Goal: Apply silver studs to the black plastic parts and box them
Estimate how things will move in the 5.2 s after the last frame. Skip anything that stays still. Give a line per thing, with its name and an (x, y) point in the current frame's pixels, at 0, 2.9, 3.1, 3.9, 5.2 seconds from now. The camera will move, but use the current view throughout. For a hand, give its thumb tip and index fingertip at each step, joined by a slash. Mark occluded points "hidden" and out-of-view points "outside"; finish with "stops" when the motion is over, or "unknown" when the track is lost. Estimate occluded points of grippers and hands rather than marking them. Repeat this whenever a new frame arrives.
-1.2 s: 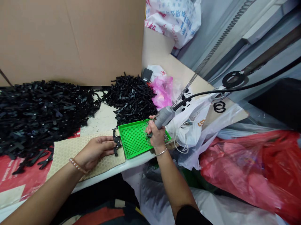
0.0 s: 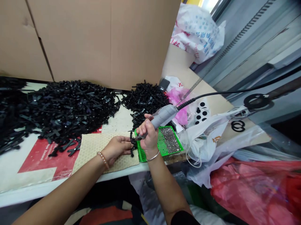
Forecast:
grey corded electric screwdriver: (159, 119) hidden (162, 130) (155, 103) (155, 103)
black plastic link with eyelets: hidden hidden hidden (120, 97) (108, 147)
left hand: (137, 146)/(134, 142) outside outside outside (66, 162)/(82, 150)

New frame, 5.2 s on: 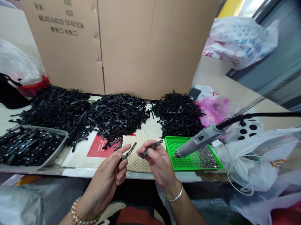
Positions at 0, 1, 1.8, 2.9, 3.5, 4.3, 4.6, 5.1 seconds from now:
black plastic hinged strip: (129, 152) (133, 154) (126, 146) (133, 151) (137, 168) (135, 166) (135, 161) (137, 161)
black plastic link with eyelets: (152, 147) (137, 151) (132, 152) (134, 149) (141, 153) (140, 151) (138, 147) (139, 147)
left hand: (125, 153)/(129, 147) (133, 158)/(134, 151) (129, 145)/(128, 148) (135, 155)/(136, 158) (139, 163)/(140, 169) (138, 159)/(138, 162) (138, 155)/(138, 158) (138, 157)/(137, 156)
right hand: (147, 150)/(145, 147) (144, 158)/(139, 153) (138, 147)/(134, 141) (138, 153)/(137, 142) (141, 151)/(137, 147) (140, 151)/(137, 146) (139, 152)/(139, 141) (138, 151)/(140, 142)

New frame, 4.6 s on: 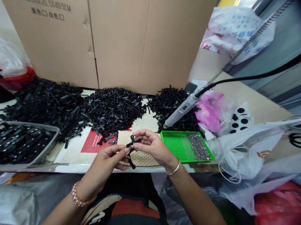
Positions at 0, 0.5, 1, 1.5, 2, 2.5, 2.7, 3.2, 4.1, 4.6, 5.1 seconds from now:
grey corded electric screwdriver: (182, 109) (182, 109) (182, 109) (204, 126) (228, 140) (225, 137) (223, 137) (222, 136) (188, 116) (187, 117) (187, 118)
black plastic hinged strip: (130, 155) (132, 155) (131, 151) (154, 142) (157, 144) stops
black plastic link with eyelets: (133, 142) (134, 141) (127, 143) (152, 135) (156, 137) stops
left hand: (133, 149)/(133, 153) (133, 151)/(132, 150) (133, 152)/(129, 149) (154, 140)/(155, 139) (158, 144)/(158, 143) (157, 145)/(158, 143) (157, 145)/(158, 143) (158, 145)/(158, 143) (162, 144)/(157, 142) stops
right hand: (134, 147)/(134, 136) (133, 146)/(135, 136) (133, 159)/(134, 155) (180, 129)/(186, 120) (202, 137)/(202, 135) (201, 135)/(201, 133) (200, 134)/(200, 133) (199, 135)/(198, 134) (174, 115)/(172, 114) (172, 117)/(171, 116) (171, 118)/(170, 117)

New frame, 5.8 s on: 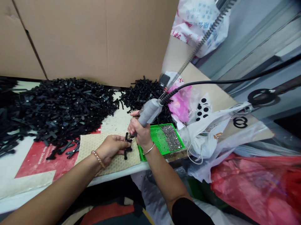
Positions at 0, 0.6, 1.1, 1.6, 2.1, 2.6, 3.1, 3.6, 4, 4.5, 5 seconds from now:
grey corded electric screwdriver: (147, 116) (186, 133) (184, 132) (183, 132) (193, 131) (157, 124) (156, 124) (158, 126) (157, 127) (146, 129) (185, 129)
right hand: (133, 119)/(134, 116) (173, 131)/(174, 129) (171, 131)/(173, 128) (170, 130)/(172, 128) (177, 129)/(177, 123) (141, 125)/(141, 118) (141, 126)/(142, 121) (142, 127)/(143, 122) (141, 129)/(143, 124) (128, 137)/(129, 132) (170, 128)/(171, 122)

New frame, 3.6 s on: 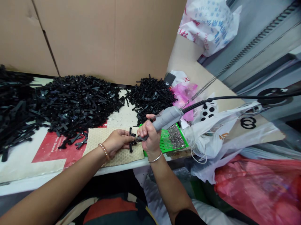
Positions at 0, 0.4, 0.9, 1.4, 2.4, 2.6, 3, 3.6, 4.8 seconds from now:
grey corded electric screwdriver: (162, 121) (161, 123) (151, 124) (190, 126) (189, 130) (189, 129) (189, 131) (164, 115) (159, 116)
right hand: (147, 122)/(148, 118) (146, 123)/(148, 119) (134, 131)/(134, 126) (174, 124)/(176, 118) (177, 128)/(177, 126) (177, 129)/(177, 126) (175, 130)/(176, 128) (152, 114)/(151, 110) (145, 116)/(146, 108)

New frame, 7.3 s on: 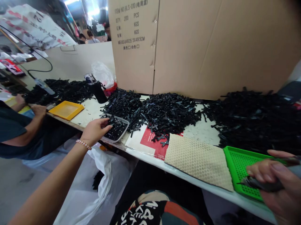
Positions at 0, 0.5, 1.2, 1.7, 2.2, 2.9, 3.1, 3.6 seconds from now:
grey corded electric screwdriver: hidden hidden (292, 167) outside stops
black plastic hinged strip: hidden hidden hidden hidden hidden (146, 124) (163, 137) (176, 146)
black plastic link with eyelets: hidden hidden hidden hidden (207, 116) (204, 129) (189, 145) (194, 147)
left hand: (111, 126)/(110, 121) (105, 130)/(112, 133) (106, 129)/(112, 127) (140, 130)/(141, 131) (139, 125)/(139, 123) (145, 124)/(144, 124) (166, 139)/(170, 138) (169, 138)/(174, 139)

